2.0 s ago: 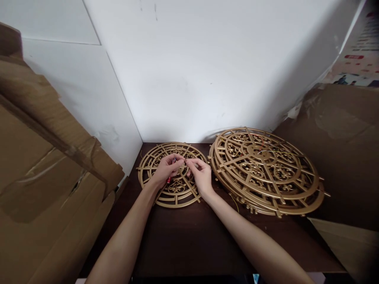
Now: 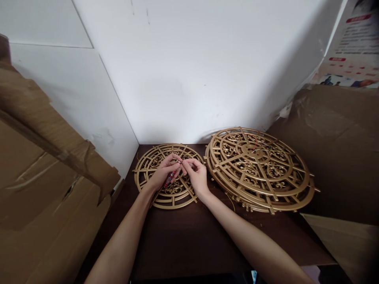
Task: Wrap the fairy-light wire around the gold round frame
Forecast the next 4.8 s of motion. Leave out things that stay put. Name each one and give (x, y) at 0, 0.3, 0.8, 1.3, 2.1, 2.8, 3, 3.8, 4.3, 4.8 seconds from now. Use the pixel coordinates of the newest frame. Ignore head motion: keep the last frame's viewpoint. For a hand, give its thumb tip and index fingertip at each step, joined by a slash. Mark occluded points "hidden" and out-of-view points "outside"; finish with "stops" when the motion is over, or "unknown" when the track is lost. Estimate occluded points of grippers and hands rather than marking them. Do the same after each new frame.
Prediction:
small red battery: (171, 177) (170, 174) (168, 177) (168, 177) (165, 176) (163, 171) (163, 172) (165, 170) (169, 173) (168, 172)
thin fairy-light wire: (182, 162) (182, 161) (180, 161) (180, 162) (177, 164) (167, 182) (166, 184) (168, 181) stops
left hand: (181, 164)/(181, 163) (180, 162)/(179, 160) (179, 162)/(176, 159) (179, 163)/(176, 159) (173, 159)/(171, 158) (164, 155)/(161, 156) (164, 155)/(161, 156) (163, 154)/(160, 156) (166, 154)/(161, 156) (167, 153)/(163, 156)
right hand: (184, 162)/(183, 164) (186, 162)/(183, 161) (185, 163)/(183, 161) (185, 163)/(182, 164) (183, 166)/(179, 165) (169, 185)/(170, 188) (168, 187)/(167, 187) (170, 183)/(171, 186) (172, 181)/(177, 189) (169, 183)/(175, 191)

